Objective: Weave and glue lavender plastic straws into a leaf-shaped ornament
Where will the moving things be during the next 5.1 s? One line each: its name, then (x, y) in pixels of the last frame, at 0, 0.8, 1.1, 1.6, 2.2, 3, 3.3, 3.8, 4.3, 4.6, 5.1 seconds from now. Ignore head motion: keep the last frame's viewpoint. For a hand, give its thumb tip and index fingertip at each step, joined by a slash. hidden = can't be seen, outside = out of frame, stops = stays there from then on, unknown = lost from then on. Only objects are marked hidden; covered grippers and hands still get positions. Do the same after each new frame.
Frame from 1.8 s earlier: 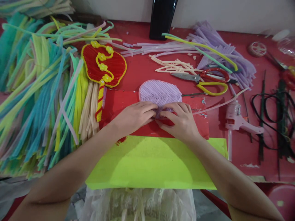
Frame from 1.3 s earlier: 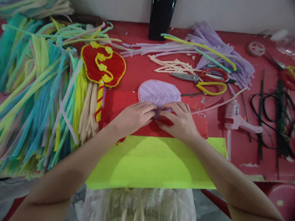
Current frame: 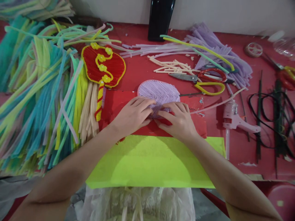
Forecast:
long pink pipe cleaner: (192, 113) (192, 113) (192, 113) (192, 113) (191, 113) (192, 112) (194, 111) (193, 110) (193, 108) (194, 108) (193, 105)
left hand: (148, 117)/(151, 115) (149, 118)/(150, 115) (150, 117)/(151, 115) (148, 119)/(150, 116) (148, 117)/(150, 115) (156, 119)/(157, 115) (160, 118)/(161, 114) (159, 116)/(161, 114) (159, 115)/(162, 113) (164, 108)/(163, 109) (165, 109)/(162, 110)
right hand: (160, 119)/(157, 115) (159, 119)/(157, 114) (159, 119)/(156, 114) (160, 119)/(156, 115) (159, 118)/(157, 114) (177, 117)/(176, 113) (176, 117)/(174, 117) (179, 115)/(176, 115) (183, 113)/(179, 114) (184, 112)/(178, 113) (182, 110)/(176, 111)

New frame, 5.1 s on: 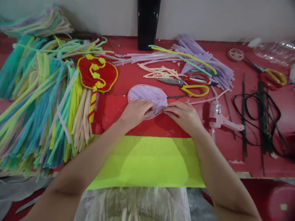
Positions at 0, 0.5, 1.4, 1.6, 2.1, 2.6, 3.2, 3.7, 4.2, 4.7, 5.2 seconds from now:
lavender woven leaf ornament: (148, 99) (148, 100) (148, 100) (148, 100) (148, 100) (148, 102) (148, 100) (149, 96) (145, 102) (142, 100) (144, 103)
long pink pipe cleaner: (179, 107) (178, 105) (178, 103) (179, 103) (179, 103) (176, 109) (179, 108) (168, 128) stops
pink hot glue gun: (219, 119) (219, 119) (219, 119) (219, 119) (219, 119) (219, 119) (219, 119) (219, 119) (219, 119) (218, 117) (244, 119)
left hand: (153, 111)/(151, 112) (153, 111)/(151, 112) (154, 111)/(154, 110) (153, 111)/(153, 110) (153, 111)/(154, 110) (137, 92)/(139, 89) (135, 94)/(132, 86) (138, 91)/(135, 81) (135, 97)/(133, 89) (130, 94)/(130, 85) (134, 97)/(135, 88)
right hand: (168, 111)/(163, 112) (166, 111)/(162, 110) (162, 113)/(159, 112) (159, 114)/(158, 114) (158, 114)/(157, 113) (170, 110)/(169, 110) (182, 104)/(179, 104) (225, 116)/(219, 113) (211, 127)/(221, 128) (223, 131)/(227, 117) (236, 127)/(243, 121)

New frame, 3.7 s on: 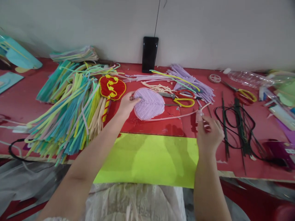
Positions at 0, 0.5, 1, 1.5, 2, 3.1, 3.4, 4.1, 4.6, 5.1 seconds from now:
lavender woven leaf ornament: (148, 104) (146, 108) stops
pink hot glue gun: (202, 120) (202, 120) (202, 123) (221, 124) hidden (157, 132) (157, 132) (158, 133) stops
left hand: (141, 100)/(139, 93) (138, 105)/(137, 98) (135, 102)/(135, 96) (138, 105)/(139, 98) (135, 110)/(139, 110) (138, 123)/(141, 118) stops
right hand: (200, 119)/(199, 117) (196, 129)/(205, 131) (207, 134)/(209, 123) (217, 131)/(221, 126) unknown

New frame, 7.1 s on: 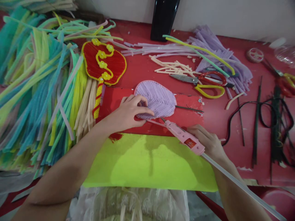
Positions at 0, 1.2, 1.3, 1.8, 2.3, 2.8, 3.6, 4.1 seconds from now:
long pink pipe cleaner: (161, 125) (161, 125) (161, 125) (161, 125) (176, 129) (177, 127) (177, 114) (179, 115)
pink hot glue gun: (187, 139) (220, 130) (224, 122) (229, 122) stops
right hand: (188, 138)/(185, 136) (216, 134)/(217, 127) (223, 132)/(226, 124) (232, 129)/(235, 116) (182, 132)/(181, 130) (188, 132)/(184, 129) (185, 117)/(182, 114) (183, 117)/(180, 116)

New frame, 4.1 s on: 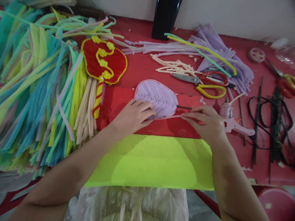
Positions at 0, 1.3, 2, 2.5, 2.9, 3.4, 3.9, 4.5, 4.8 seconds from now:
long pink pipe cleaner: (182, 115) (183, 117) (184, 116) (185, 115) (187, 115) (191, 115) (197, 115) stops
left hand: (151, 119)/(154, 116) (154, 119)/(160, 117) stops
right hand: (185, 117)/(181, 116) (185, 118)/(182, 117) (185, 119)/(182, 117) (180, 117)/(179, 115) (173, 119)/(172, 119) (171, 119)/(170, 115) (166, 121)/(162, 118) stops

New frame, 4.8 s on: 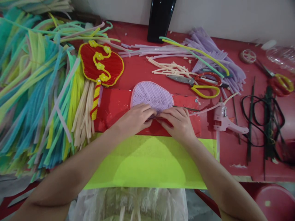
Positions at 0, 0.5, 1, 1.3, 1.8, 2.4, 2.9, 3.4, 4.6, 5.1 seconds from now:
left hand: (151, 118)/(155, 117) (150, 119)/(154, 118) (151, 119)/(154, 117) (150, 119)/(154, 117) (150, 119)/(153, 118) (130, 99)/(133, 95) (144, 114)/(143, 111) (146, 116)/(143, 111) (144, 113)/(143, 111) (142, 104)/(141, 105)

